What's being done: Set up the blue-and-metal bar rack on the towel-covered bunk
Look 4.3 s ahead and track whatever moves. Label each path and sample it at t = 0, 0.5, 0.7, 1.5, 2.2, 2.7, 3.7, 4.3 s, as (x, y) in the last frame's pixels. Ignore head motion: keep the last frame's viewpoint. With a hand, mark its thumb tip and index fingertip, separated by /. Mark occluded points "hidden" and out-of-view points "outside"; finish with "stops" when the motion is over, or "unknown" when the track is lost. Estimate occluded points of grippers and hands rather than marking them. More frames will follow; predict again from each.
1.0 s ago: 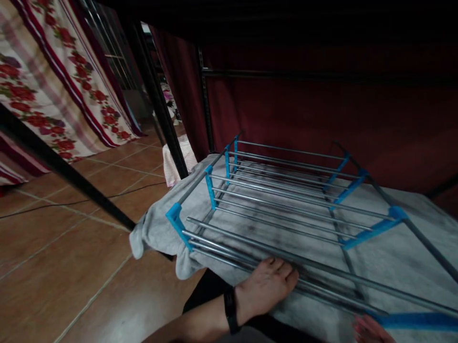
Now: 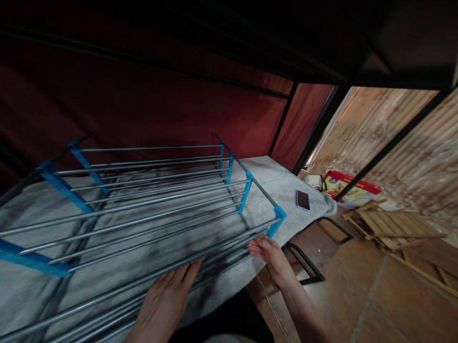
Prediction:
left hand: (171, 287)/(198, 263) (171, 284)/(197, 262) (198, 273)/(211, 255) (267, 231)/(268, 224) (264, 232)/(266, 227) (264, 232)/(266, 230) (235, 277)/(247, 267) (230, 257)/(235, 254)
right hand: (258, 239)/(258, 242) (266, 233)/(264, 229) (266, 233)/(264, 230) (266, 231)/(264, 229) (265, 231)/(263, 225) (265, 232)/(262, 227) (261, 244)/(260, 229) (258, 245)/(256, 237)

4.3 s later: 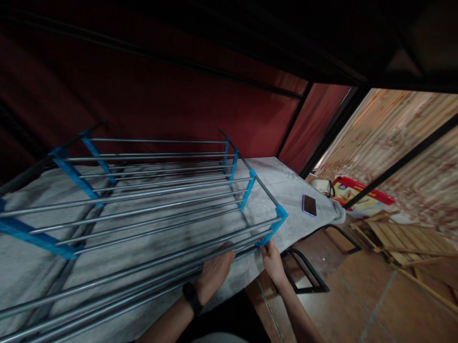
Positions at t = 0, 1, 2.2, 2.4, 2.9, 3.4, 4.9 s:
metal bar rack with blue connectors: (170, 203) (166, 216) (170, 201) (169, 201) (169, 198) stops
left hand: (231, 257)/(236, 254) (232, 253)/(239, 251) (245, 243)/(255, 236) (247, 244)/(255, 236) (260, 238)/(259, 235) (262, 236)/(259, 234) (261, 233)/(258, 234)

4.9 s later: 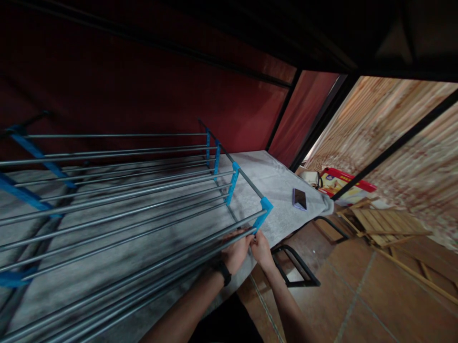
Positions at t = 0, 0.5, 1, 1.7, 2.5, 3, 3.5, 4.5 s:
metal bar rack with blue connectors: (145, 204) (145, 205) (141, 205) (135, 211) (131, 209) (133, 206) stops
left hand: (251, 236)/(248, 236) (251, 237)/(249, 237) (248, 238)/(247, 239) (252, 245)/(247, 232) (236, 259)/(245, 245) (226, 247)/(239, 233) (228, 244)/(239, 230) (230, 243)/(241, 232)
right hand: (251, 240)/(248, 236) (252, 242)/(247, 236) (251, 242)/(247, 238) (251, 244)/(250, 228) (251, 232)/(254, 219) (253, 231)/(251, 228) stops

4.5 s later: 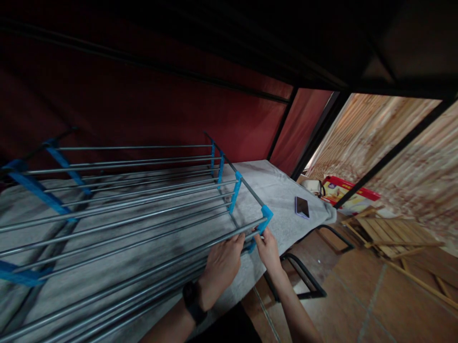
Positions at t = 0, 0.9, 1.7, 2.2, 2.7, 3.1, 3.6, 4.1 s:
metal bar rack with blue connectors: (150, 210) (139, 231) (140, 232) (140, 232) (146, 228) (133, 243) (133, 243) (130, 248)
left hand: (235, 248)/(245, 237) (241, 253)/(244, 251) (205, 326)/(214, 307) (183, 301)/(200, 279) (189, 292)/(202, 277) outside/(179, 322) unknown

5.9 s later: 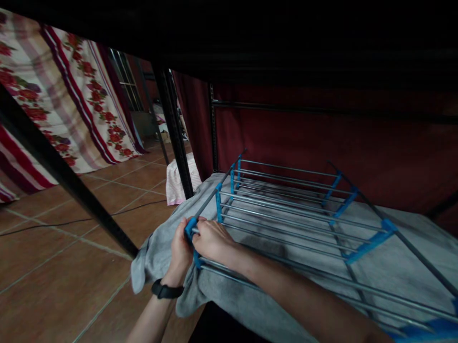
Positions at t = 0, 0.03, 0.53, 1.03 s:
left hand: (185, 219)/(191, 223) (185, 219)/(191, 223) (188, 220)/(196, 225) (187, 217)/(202, 226)

